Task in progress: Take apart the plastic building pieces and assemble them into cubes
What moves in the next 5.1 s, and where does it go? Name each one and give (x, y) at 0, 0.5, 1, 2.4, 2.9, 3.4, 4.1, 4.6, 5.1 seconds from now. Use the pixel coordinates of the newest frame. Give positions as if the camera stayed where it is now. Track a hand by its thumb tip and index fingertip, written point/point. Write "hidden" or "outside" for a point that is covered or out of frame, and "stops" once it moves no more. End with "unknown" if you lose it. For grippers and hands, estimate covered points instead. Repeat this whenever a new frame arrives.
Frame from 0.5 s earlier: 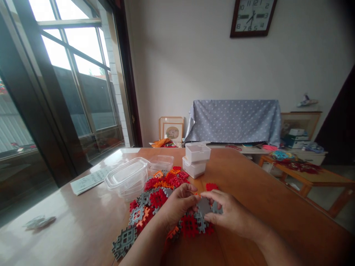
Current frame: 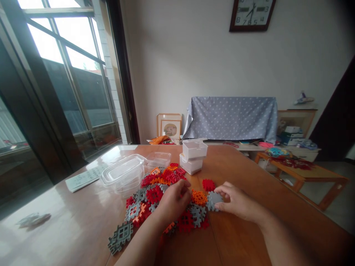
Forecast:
left hand: (194, 193)/(194, 192) (200, 209)/(201, 207) (200, 214)/(208, 210) (195, 208)/(202, 199) (164, 194)/(166, 182) (164, 191)/(168, 181) (196, 204)/(194, 184) (185, 191)/(186, 181) (182, 189)/(183, 180)
right hand: (217, 206)/(215, 195) (217, 207)/(216, 198) (220, 213)/(216, 202) (216, 207)/(210, 191) (210, 192)/(208, 192) (209, 190)/(207, 188) (206, 204)/(202, 189) (217, 205)/(212, 193) (217, 206)/(211, 192)

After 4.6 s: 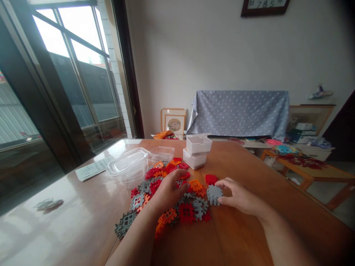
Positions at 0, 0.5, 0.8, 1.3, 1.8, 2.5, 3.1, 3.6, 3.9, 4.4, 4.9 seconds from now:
left hand: (188, 185)/(189, 174) (185, 183)/(186, 174) (168, 177)/(171, 171) (166, 184)/(165, 180) (165, 184)/(166, 180) (198, 195)/(195, 178) (198, 186)/(193, 174) (196, 185)/(194, 178) (196, 185)/(194, 179) stops
right hand: (220, 199)/(215, 187) (219, 201)/(214, 186) (219, 191)/(214, 184) (216, 187)/(214, 181) (216, 187)/(213, 182) (207, 197)/(203, 176) (221, 194)/(214, 180) (220, 200)/(212, 185) (220, 201)/(212, 184) (222, 202)/(213, 186) (221, 204)/(213, 188)

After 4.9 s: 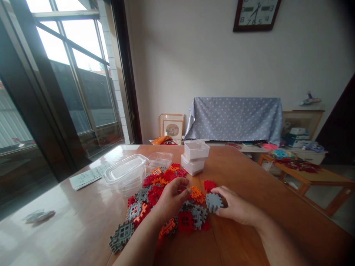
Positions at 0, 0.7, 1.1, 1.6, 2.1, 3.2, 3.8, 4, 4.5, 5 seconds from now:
stack of solid grey plastic tiles: (214, 202) (214, 202) (215, 202) (221, 202) (231, 190) stops
orange lattice plastic tile: (197, 195) (197, 195) (197, 195) (197, 195) (197, 195) (197, 195) (188, 185) (184, 186) (166, 191) (166, 191)
left hand: (193, 190)/(191, 185) (191, 189)/(190, 185) (191, 189)/(190, 185) (190, 188)/(189, 185) (190, 189)/(189, 185) (171, 175)/(170, 174) (158, 170)/(158, 171) (160, 171)/(159, 172) (163, 171)/(163, 174) (163, 171)/(163, 173)
right hand: (220, 212)/(212, 195) (219, 213)/(211, 198) (219, 213)/(210, 197) (226, 211)/(218, 198) (233, 198)/(229, 184) (199, 199)/(197, 188) (198, 190)/(199, 195) (195, 185)/(195, 189) (210, 182)/(206, 172) (211, 194)/(202, 181)

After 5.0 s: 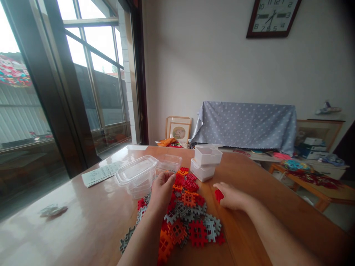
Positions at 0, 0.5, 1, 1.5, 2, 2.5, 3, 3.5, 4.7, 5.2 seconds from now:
stack of solid red plastic tiles: (220, 196) (219, 202) stops
left hand: (177, 175)/(176, 177) (178, 176)/(177, 178) (176, 175)/(174, 175) (165, 171)/(163, 171) (173, 179)/(173, 178) (197, 234)/(194, 192) (191, 220)/(194, 201) (185, 199)/(188, 189) (194, 205)/(196, 203) (196, 199)/(201, 196)
right hand: (224, 203)/(214, 188) (225, 211)/(212, 190) (206, 244)/(197, 198) (191, 231)/(183, 208) (192, 209)/(188, 198) (206, 203)/(199, 197) (206, 204)/(200, 203) (209, 202)/(204, 203) (219, 192)/(213, 196) (230, 182)/(224, 179)

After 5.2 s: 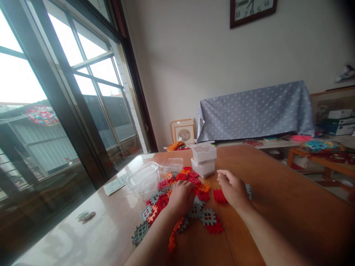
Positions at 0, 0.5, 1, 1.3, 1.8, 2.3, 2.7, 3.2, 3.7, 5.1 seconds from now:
left hand: (192, 194)/(197, 191) (194, 197)/(196, 194) (190, 198)/(195, 195) (184, 191)/(188, 188) (174, 189)/(171, 184) (181, 187)/(182, 182) (182, 184)/(185, 180) (171, 189)/(171, 189) (180, 182)/(182, 180) (181, 206)/(180, 193)
right hand: (220, 175)/(217, 173) (221, 174)/(217, 173) (219, 174)/(216, 174) (215, 177)/(213, 179) (208, 185)/(207, 186) (200, 195)/(200, 200) (196, 201)/(196, 204) (195, 208)/(195, 206) stops

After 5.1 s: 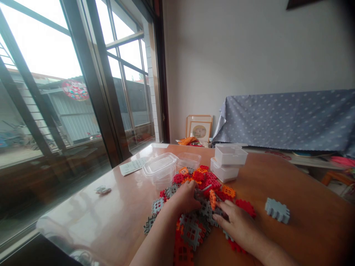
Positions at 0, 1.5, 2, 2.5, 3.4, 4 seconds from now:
pile of red, orange and grey lattice tiles: (195, 210) (197, 211) (197, 209) (196, 198) (199, 198) (196, 202)
left hand: (199, 207)/(199, 192) (196, 177)/(199, 175) (168, 161)/(172, 163) (154, 161)/(159, 162) (132, 165)/(143, 162) (150, 162)/(156, 163)
right hand: (216, 216)/(213, 207) (215, 214)/(210, 202) (175, 265)/(165, 240) (183, 221)/(179, 205) (153, 229)/(149, 218) (191, 188)/(190, 188)

